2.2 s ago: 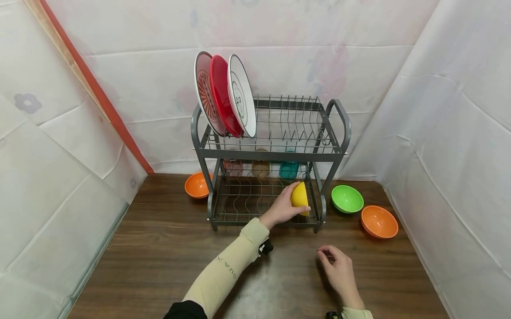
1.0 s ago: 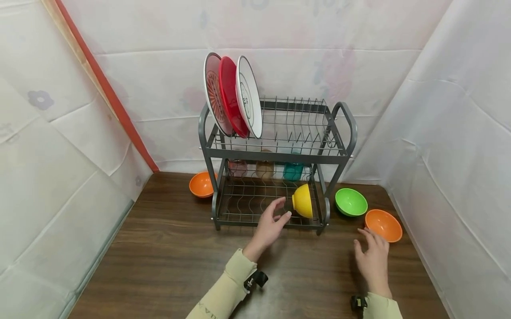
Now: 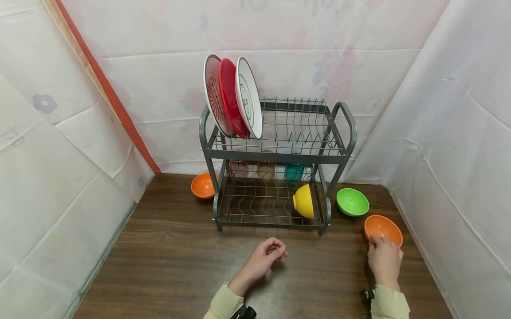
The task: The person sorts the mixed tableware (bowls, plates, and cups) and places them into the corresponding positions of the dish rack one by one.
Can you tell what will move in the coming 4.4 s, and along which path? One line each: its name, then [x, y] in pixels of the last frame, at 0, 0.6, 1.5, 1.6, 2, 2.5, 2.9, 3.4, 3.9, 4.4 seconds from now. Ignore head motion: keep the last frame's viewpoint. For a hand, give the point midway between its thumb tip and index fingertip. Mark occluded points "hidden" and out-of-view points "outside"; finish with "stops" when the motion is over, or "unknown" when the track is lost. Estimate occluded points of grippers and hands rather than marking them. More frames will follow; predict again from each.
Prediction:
orange bowl: [383, 231] [381, 236] [340, 247] [335, 250] [311, 259] [288, 271] [282, 270] [280, 259] [274, 242] [273, 219]
left hand: [277, 250] [259, 253] [241, 248] [241, 248] [252, 249] [270, 252] [270, 258] [267, 258] [260, 243] [265, 221]
right hand: [366, 242] [362, 243] [335, 253] [329, 254] [305, 263] [285, 277] [283, 275] [285, 262] [290, 246] [294, 251]

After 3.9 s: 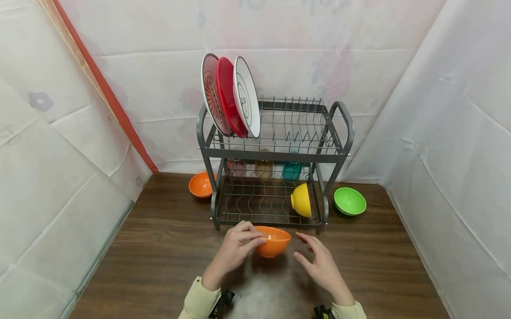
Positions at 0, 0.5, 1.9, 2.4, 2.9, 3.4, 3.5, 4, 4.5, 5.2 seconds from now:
orange bowl: [271, 241] [270, 217] [288, 206] [292, 206] [293, 207] [290, 199] stops
left hand: [258, 242] [263, 220] [289, 212] [292, 212] [294, 213] [296, 215] [295, 216] [282, 236] [271, 254] [260, 260]
right hand: [288, 245] [292, 250] [288, 260] [287, 261] [290, 260] [290, 259] [290, 258] [301, 250] [319, 242] [338, 220]

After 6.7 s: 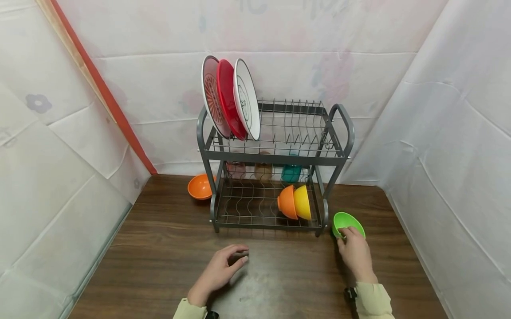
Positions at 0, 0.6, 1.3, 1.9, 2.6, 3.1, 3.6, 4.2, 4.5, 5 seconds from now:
green bowl: [348, 227] [331, 244] [302, 264] [281, 269] [277, 259] [271, 240] [268, 213] [273, 208] [273, 202] [278, 201]
left hand: [242, 255] [249, 259] [255, 251] [271, 260] [270, 259] [265, 245] [266, 223] [273, 215] [274, 215] [278, 217]
right hand: [333, 236] [329, 245] [298, 263] [277, 269] [278, 263] [288, 256] [301, 254] [301, 257] [293, 261] [289, 262]

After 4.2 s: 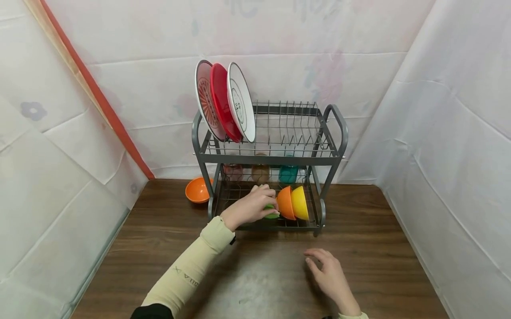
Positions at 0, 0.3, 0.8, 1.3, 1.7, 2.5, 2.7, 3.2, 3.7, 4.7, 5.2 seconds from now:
green bowl: [270, 209] [270, 204] stops
orange bowl: [198, 191] [198, 191] [198, 191] [198, 191] [198, 191] [198, 191] [198, 191] [198, 191] [198, 190] [195, 200] [189, 211]
left hand: [270, 216] [272, 216] [276, 218] [278, 219] [280, 220] [267, 247] [249, 243] [191, 220] [194, 200] [195, 215] [194, 220]
right hand: [300, 258] [292, 262] [288, 263] [286, 264] [285, 265] [290, 257] [292, 255] [304, 251] [318, 247] [289, 262] [285, 266]

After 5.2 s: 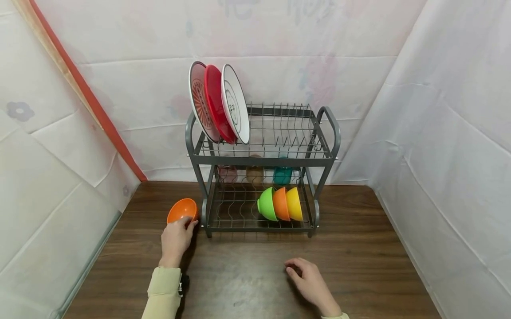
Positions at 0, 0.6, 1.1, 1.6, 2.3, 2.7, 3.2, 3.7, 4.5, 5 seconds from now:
orange bowl: [182, 213] [186, 229] [192, 243] [214, 258] [246, 270] [251, 267] [254, 249] [250, 217] [253, 204] [253, 203]
left hand: [187, 222] [179, 233] [178, 239] [200, 248] [231, 254] [235, 251] [227, 237] [214, 245] [208, 253] [211, 253]
right hand: [279, 267] [281, 266] [283, 262] [268, 264] [257, 267] [258, 272] [262, 263] [252, 232] [253, 213] [252, 212]

